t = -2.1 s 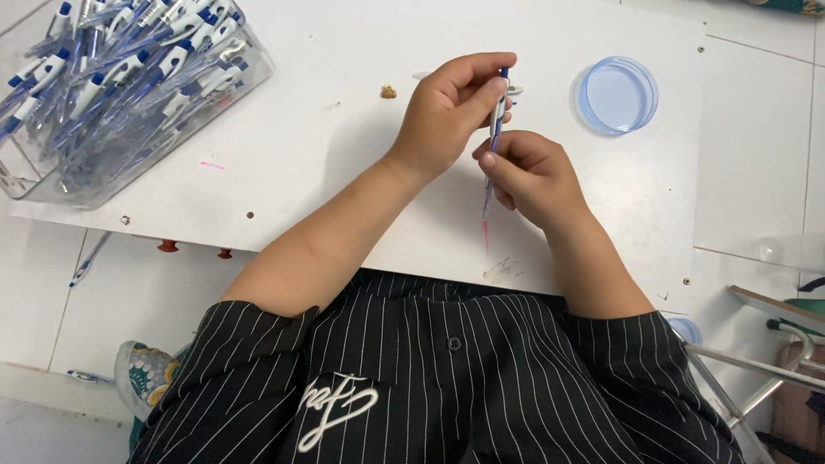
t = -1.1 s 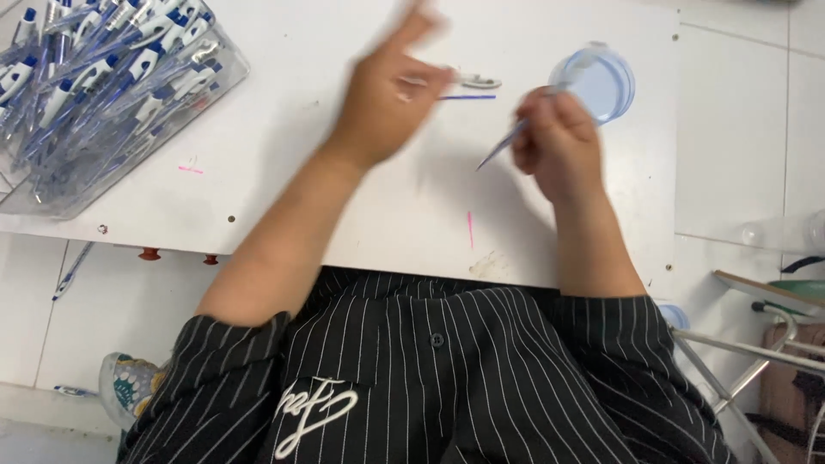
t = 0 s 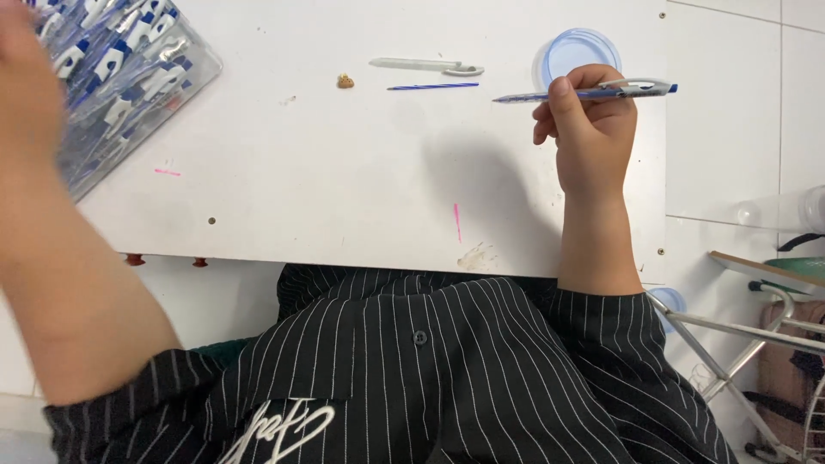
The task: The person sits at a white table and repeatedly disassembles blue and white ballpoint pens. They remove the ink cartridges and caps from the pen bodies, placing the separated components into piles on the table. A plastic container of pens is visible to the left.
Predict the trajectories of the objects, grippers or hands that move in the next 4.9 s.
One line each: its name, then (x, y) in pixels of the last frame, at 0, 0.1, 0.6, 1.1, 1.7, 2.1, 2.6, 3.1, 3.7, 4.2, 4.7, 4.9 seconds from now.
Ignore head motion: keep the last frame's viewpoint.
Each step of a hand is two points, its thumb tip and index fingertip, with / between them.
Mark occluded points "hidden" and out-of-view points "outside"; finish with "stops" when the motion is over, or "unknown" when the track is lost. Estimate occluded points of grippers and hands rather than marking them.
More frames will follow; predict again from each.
blue and white ballpoint pen: (586, 93) (580, 97) (561, 119) (537, 124) (550, 127) (552, 108) (537, 126) (531, 128) (538, 127) (614, 103) (571, 97) (519, 114)
ballpoint pen with clear barrel and white clip: hidden hidden (457, 86) (454, 103) (441, 134) (442, 145) (429, 133) (433, 132) (445, 141) (447, 151) (434, 134) (439, 137)
blue pen push-button cap: hidden hidden hidden hidden hidden (502, 94) (480, 65) (479, 62) (483, 71) (559, 63) (529, 102) (520, 90)
blue ink cartridge: hidden hidden hidden hidden hidden hidden hidden hidden hidden (510, 97) (476, 65) (481, 66)
right hand: (556, 78)/(560, 91) (549, 81)/(562, 91) (513, 96)/(522, 82) (482, 103)/(475, 95) (519, 81)/(496, 66) (515, 75)/(501, 88) (494, 103)/(478, 90) (488, 101)/(473, 89) (500, 83)/(485, 81) (564, 58)/(561, 55) (544, 85)/(545, 85) (509, 91)/(523, 78)

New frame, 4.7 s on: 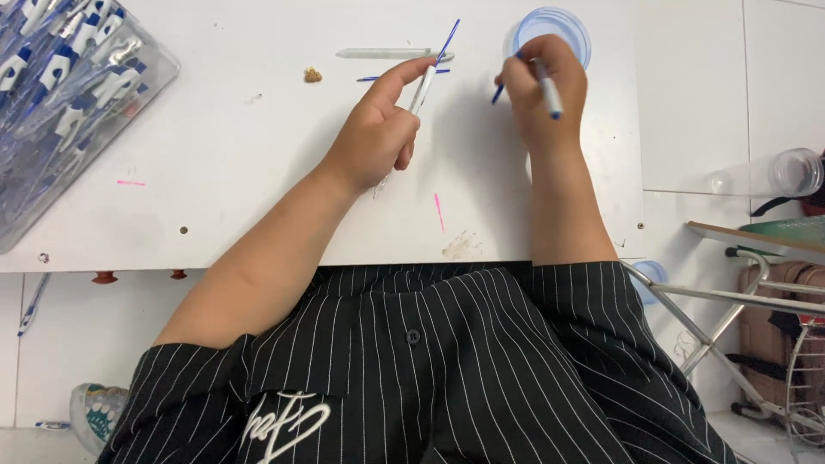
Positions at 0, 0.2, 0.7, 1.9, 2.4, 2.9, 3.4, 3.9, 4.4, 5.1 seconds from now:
blue and white ballpoint pen: (543, 80) (493, 101) (557, 57) (485, 118) (627, 89) (580, 99) (577, 113) (382, 120) (487, 106) (554, 81)
ballpoint pen with clear barrel and white clip: (406, 126) (411, 129) (381, 115) (446, 79) (617, 41) (553, 65) (538, 64) (445, 97) (378, 120) (378, 120)
blue pen push-button cap: (500, 88) (491, 75) (454, 91) stops
blue ink cartridge: (442, 52) (447, 53) (500, 32) (402, 93) stops
round light blue plastic dish: (550, 45) (550, 45) (550, 45) (550, 45) (559, 46) (516, 74) (494, 67) stops
left hand: (403, 128)/(436, 65) (405, 130)/(437, 65) (374, 123)/(402, 60) (382, 68)/(395, 77) (546, 48)/(555, 47) (478, 92)/(477, 107) (438, 101)/(451, 50) (258, 73)/(267, 66) (16, 59)/outside outside
right hand: (514, 69)/(516, 69) (480, 77)/(493, 63) (526, 1)/(509, 24) (449, 86)/(445, 71) (617, 41)/(612, 40) (558, 58)/(556, 66) (547, 62)/(546, 50) (369, 111)/(363, 99) (464, 84)/(459, 67) (544, 51)/(538, 37)

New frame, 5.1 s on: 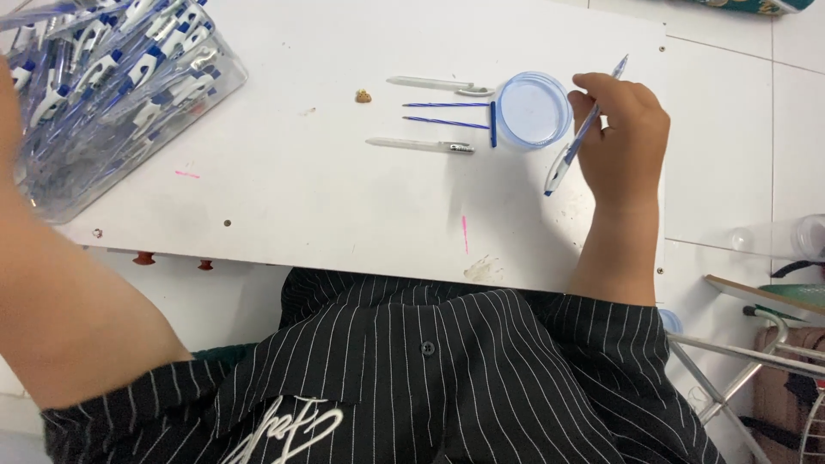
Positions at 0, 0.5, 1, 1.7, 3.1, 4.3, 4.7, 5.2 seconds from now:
blue and white ballpoint pen: (586, 125) (584, 123) (558, 135) (534, 145) (532, 138) (513, 133) (470, 178) (549, 130)
ballpoint pen with clear barrel and white clip: hidden (523, 101) (453, 107) (454, 121) (436, 148) (436, 153) (414, 136) (507, 94)
blue pen push-button cap: hidden hidden hidden hidden (479, 72) hidden hidden (490, 134)
left hand: (48, 77)/(59, 75) (443, 148)/(446, 136) (443, 112)/(464, 90) (456, 119)/(467, 102) (448, 151)/(471, 87) (452, 143)/(468, 97) (425, 108)/(422, 79) (440, 108)/(442, 119)
right hand: (580, 97)/(576, 84) (542, 77)/(522, 84) (522, 92)/(495, 79) (479, 120)/(470, 111) (501, 107)/(467, 93) (497, 98)/(493, 110) (437, 151)/(432, 126) (519, 89)/(512, 86)

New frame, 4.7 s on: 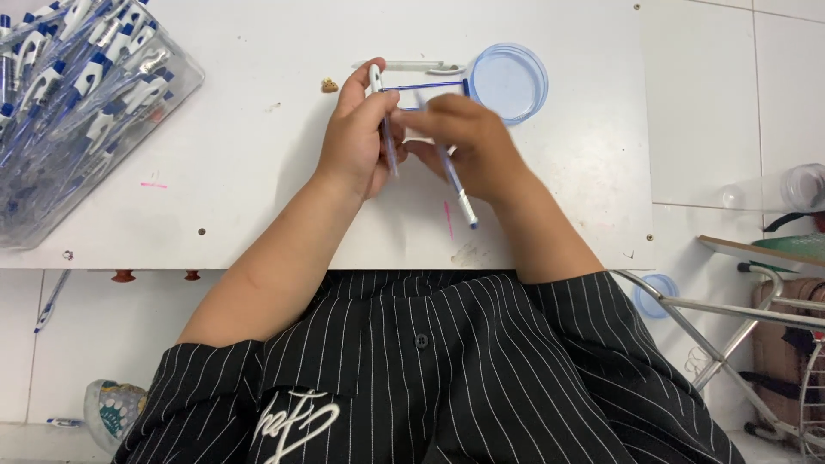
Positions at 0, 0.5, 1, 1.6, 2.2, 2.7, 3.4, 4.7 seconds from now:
blue and white ballpoint pen: (447, 165) (523, 108) (603, 80) (580, 83) (524, 74) (421, 172) (467, 134) (512, 114)
ballpoint pen with clear barrel and white clip: (385, 126) (476, 73) (549, 41) (541, 58) (514, 57) (402, 148) (417, 147) (417, 147)
blue ink cartridge: hidden hidden (462, 96) (451, 86) (402, 96) (393, 97) stops
small metal spring: hidden hidden hidden (481, 62) (490, 75) (497, 86) stops
left hand: (393, 96)/(388, 64) (409, 94)/(412, 106) (428, 112)/(442, 124) (412, 104)/(426, 111) (373, 89)/(383, 94) (335, 60)/(328, 38) (52, 30)/(54, 41) (416, 100)/(442, 70)
right hand: (411, 139)/(401, 114) (488, 67)/(481, 64) (589, 18)/(566, 20) (532, 38)/(514, 46) (508, 78)/(517, 93) (395, 161)/(392, 134) (444, 114)/(444, 98) (449, 99)/(442, 86)

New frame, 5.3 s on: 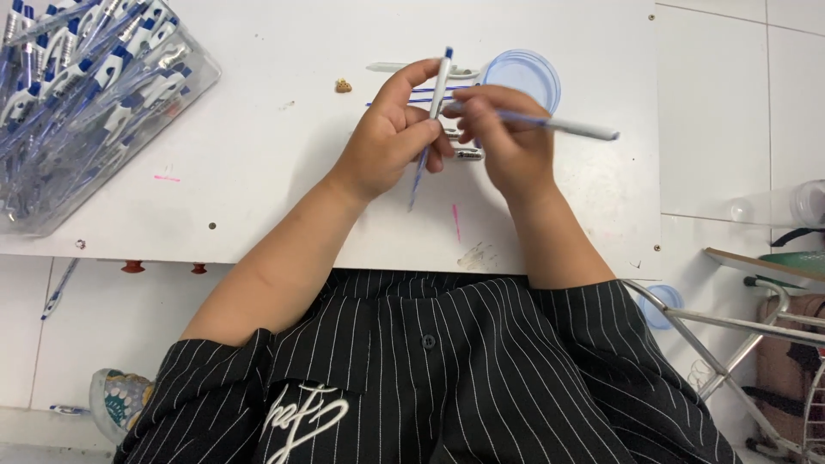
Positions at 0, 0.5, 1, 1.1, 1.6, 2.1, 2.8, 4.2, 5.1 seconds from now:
blue and white ballpoint pen: (531, 121) (532, 120) (531, 122) (513, 131) (503, 139) (519, 131) (560, 103) (521, 123) (535, 115)
blue and white ballpoint pen: (431, 126) (420, 151) (412, 135) (412, 134) (415, 132) (414, 136) (411, 144) (420, 153) (434, 142)
left hand: (435, 124)/(445, 75) (426, 147)/(466, 102) (414, 135)/(447, 82) (413, 132)/(443, 78) (415, 130)/(435, 69) (416, 135)/(441, 79) (417, 140)/(452, 92) (422, 154)/(465, 94) (444, 139)/(460, 134)
right hand: (470, 103)/(456, 93) (476, 94)/(474, 98) (482, 96)/(457, 92) (453, 117)/(443, 109) (443, 117)/(430, 111) (482, 96)/(460, 80) (522, 73)/(479, 66) (474, 92)/(461, 95) (485, 86)/(479, 100)

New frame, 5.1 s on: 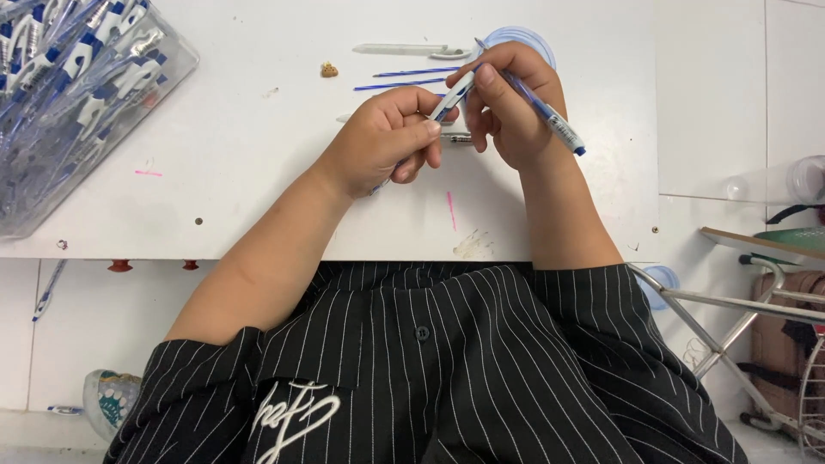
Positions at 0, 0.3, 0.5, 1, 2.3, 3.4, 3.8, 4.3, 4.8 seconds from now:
blue and white ballpoint pen: (531, 98) (537, 98) (535, 99) (516, 108) (486, 122) (524, 104) (542, 99) (468, 148) (539, 103)
blue and white ballpoint pen: (427, 129) (428, 130) (424, 132) (396, 110) (398, 115) (418, 138) (399, 121) (408, 120) (422, 138)
left hand: (437, 125)/(454, 120) (436, 127)/(462, 93) (431, 127)/(461, 76) (397, 82)/(430, 50) (402, 91)/(420, 43) (423, 120)/(464, 84) (404, 99)/(438, 63) (410, 102)/(434, 55) (427, 126)/(464, 77)
right hand: (479, 68)/(473, 83) (486, 70)/(467, 80) (493, 61)/(467, 68) (466, 80)/(445, 65) (425, 105)/(414, 93) (475, 63)/(464, 79) (491, 63)/(462, 42) (436, 100)/(423, 84) (492, 47)/(480, 69)

